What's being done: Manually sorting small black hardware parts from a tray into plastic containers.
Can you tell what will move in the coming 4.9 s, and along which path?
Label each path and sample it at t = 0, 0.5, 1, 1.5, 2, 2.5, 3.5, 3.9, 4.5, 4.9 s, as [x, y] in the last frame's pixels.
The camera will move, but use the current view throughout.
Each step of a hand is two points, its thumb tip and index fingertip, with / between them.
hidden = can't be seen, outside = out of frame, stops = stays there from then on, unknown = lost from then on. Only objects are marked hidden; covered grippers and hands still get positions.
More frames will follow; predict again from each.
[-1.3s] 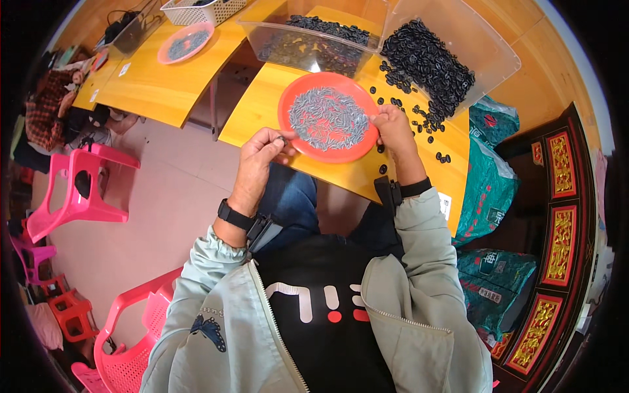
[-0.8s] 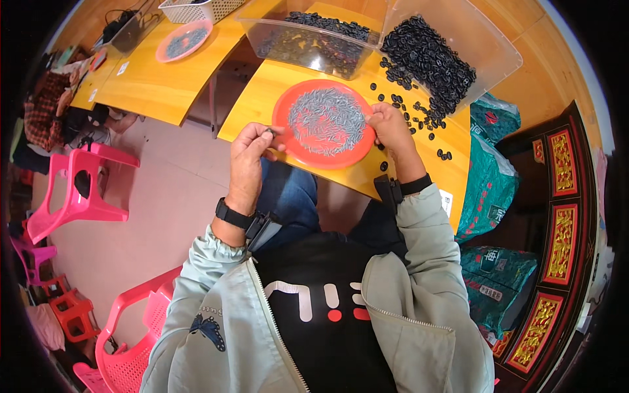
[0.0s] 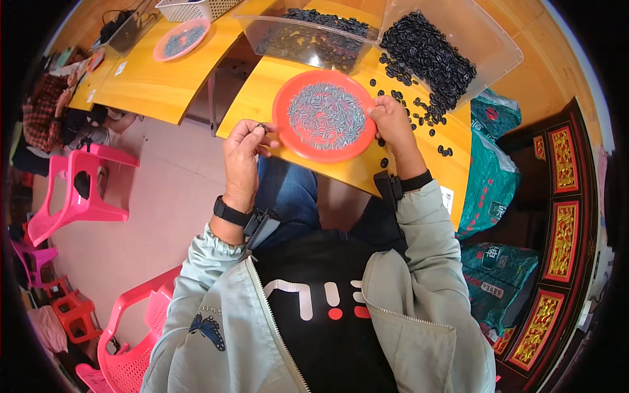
small black oval plastic part: [262, 127] [264, 128] [264, 126] [263, 126] [263, 127] [264, 126] [265, 128] [278, 132] stops
right hand: [368, 109]/[368, 107] [365, 112]/[366, 110] [370, 111]/[370, 109] [371, 108]/[372, 107] [369, 110]/[369, 109] [368, 110]/[368, 108] [324, 126]/[320, 122] [343, 116]/[341, 115] [323, 121]/[323, 122] [325, 129]/[325, 130]

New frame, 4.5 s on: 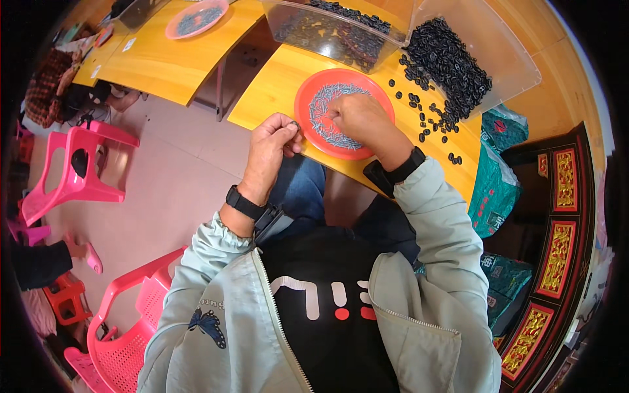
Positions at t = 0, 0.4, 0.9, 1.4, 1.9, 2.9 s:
small black oval plastic part: [295, 124] [296, 124] [295, 123] [297, 125] [297, 124] [341, 104]
left hand: [293, 124]/[296, 131] [293, 124]/[296, 132] [292, 124]/[297, 130] [293, 126]/[298, 132] [294, 124]/[298, 132] [335, 102]/[339, 106]
right hand: [339, 116]/[339, 117] [341, 125]/[340, 125] [337, 124]/[340, 123] [345, 120]/[341, 117] [345, 106]/[346, 111] [349, 104]/[345, 108]

